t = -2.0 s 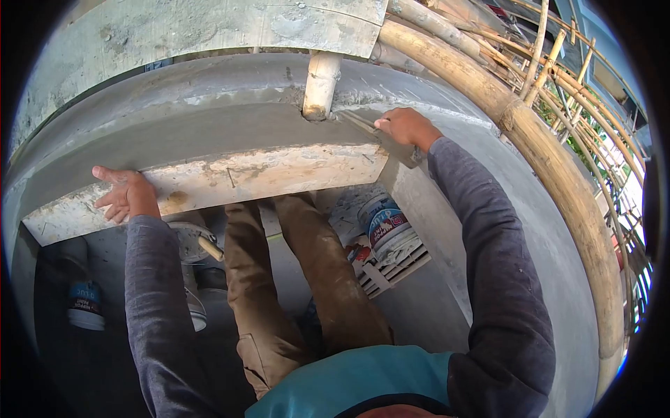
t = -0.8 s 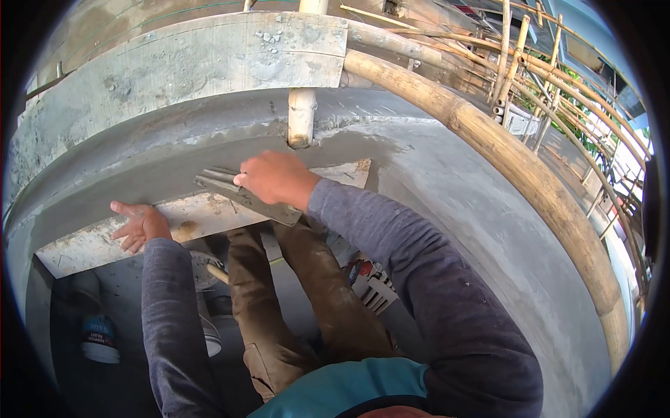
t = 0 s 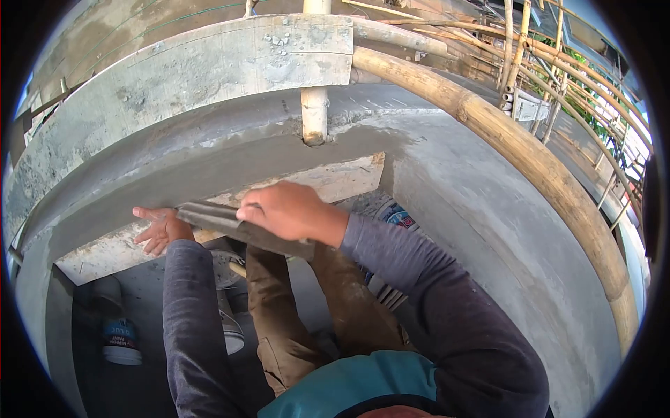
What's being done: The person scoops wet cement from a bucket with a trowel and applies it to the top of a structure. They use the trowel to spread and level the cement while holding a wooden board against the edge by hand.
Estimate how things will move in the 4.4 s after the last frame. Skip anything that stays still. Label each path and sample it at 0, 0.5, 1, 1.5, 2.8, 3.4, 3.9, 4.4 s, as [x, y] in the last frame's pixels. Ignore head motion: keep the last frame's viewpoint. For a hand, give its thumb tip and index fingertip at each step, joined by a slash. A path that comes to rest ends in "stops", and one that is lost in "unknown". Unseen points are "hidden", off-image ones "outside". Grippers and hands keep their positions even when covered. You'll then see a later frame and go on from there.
rectangular steel trowel: [244, 228] [337, 252] [334, 242] [333, 239] [312, 193] [393, 152] [326, 174] [374, 156]
left hand: [137, 206]/[138, 240] [170, 191]/[148, 209] [344, 171]/[331, 152] [352, 171]/[333, 149] [154, 205]/[136, 227] [137, 202]/[145, 240] [135, 204]/[145, 241] unknown
right hand: [250, 206]/[258, 201] [330, 263]/[332, 261] [330, 257]/[328, 256] [331, 256]/[329, 258] [335, 207]/[340, 193] [387, 140]/[399, 139] [320, 155]/[334, 152] [370, 144]/[382, 142]

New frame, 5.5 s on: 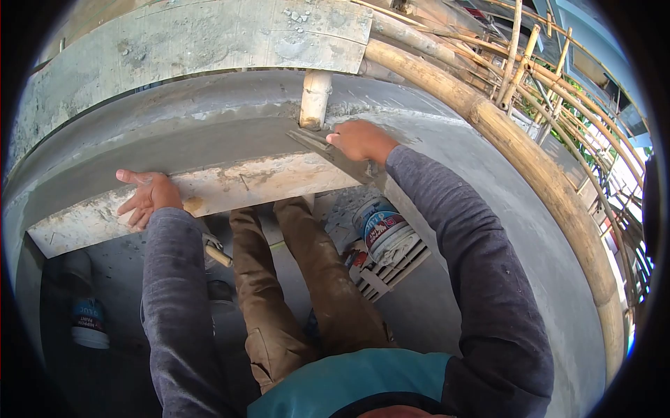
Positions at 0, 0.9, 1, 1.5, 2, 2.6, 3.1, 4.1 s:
rectangular steel trowel: [330, 154] [292, 217] [290, 219] [378, 139] [376, 138] [375, 149] [400, 150] [210, 273]
right hand: [332, 134]/[341, 135] [305, 197]/[314, 194] [307, 213]/[316, 204] [383, 123]/[388, 127] [378, 125]/[386, 126] [376, 132]/[385, 132] [411, 147]/[412, 148] [198, 276]/[208, 259]

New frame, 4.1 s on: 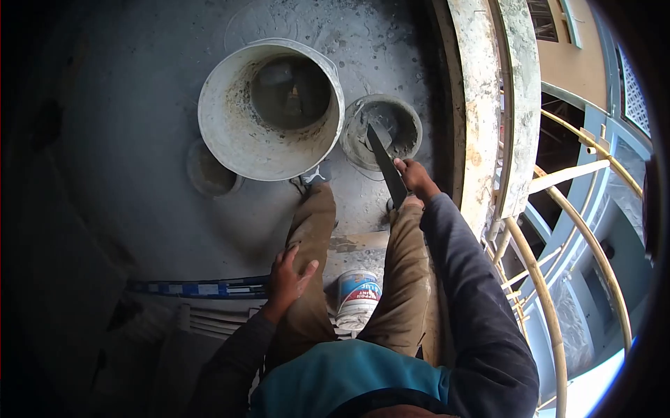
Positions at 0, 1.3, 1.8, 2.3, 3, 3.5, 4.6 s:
rectangular steel trowel: [387, 167] [495, 258] [475, 248] [476, 247] [477, 241] [474, 251] [492, 239]
left hand: [315, 264]/[296, 246] [500, 129]/[471, 121] stops
right hand: [396, 156]/[402, 163] [501, 259]/[499, 258] [481, 249]/[480, 249] [482, 248]/[481, 248] [483, 241]/[481, 240] [479, 250]/[479, 250] [497, 241]/[494, 239]

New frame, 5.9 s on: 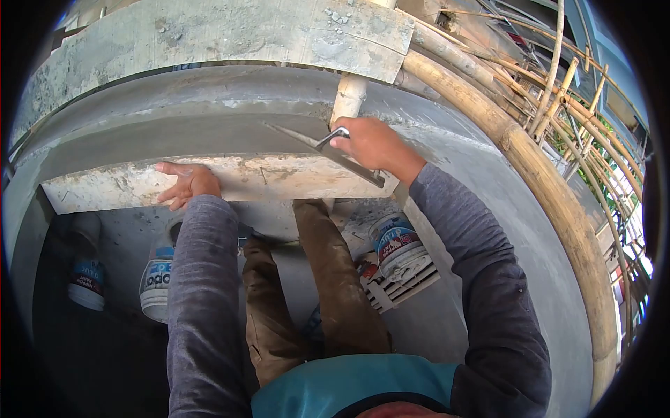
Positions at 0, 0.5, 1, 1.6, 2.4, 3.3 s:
rectangular steel trowel: [326, 153] [336, 133] [316, 134] [334, 139] [281, 150] [294, 143]
right hand: [337, 142]/[340, 134] [341, 122]/[348, 115] [321, 127]/[324, 115] [344, 128]/[341, 118] [296, 134]/[289, 128] [305, 129]/[303, 123]

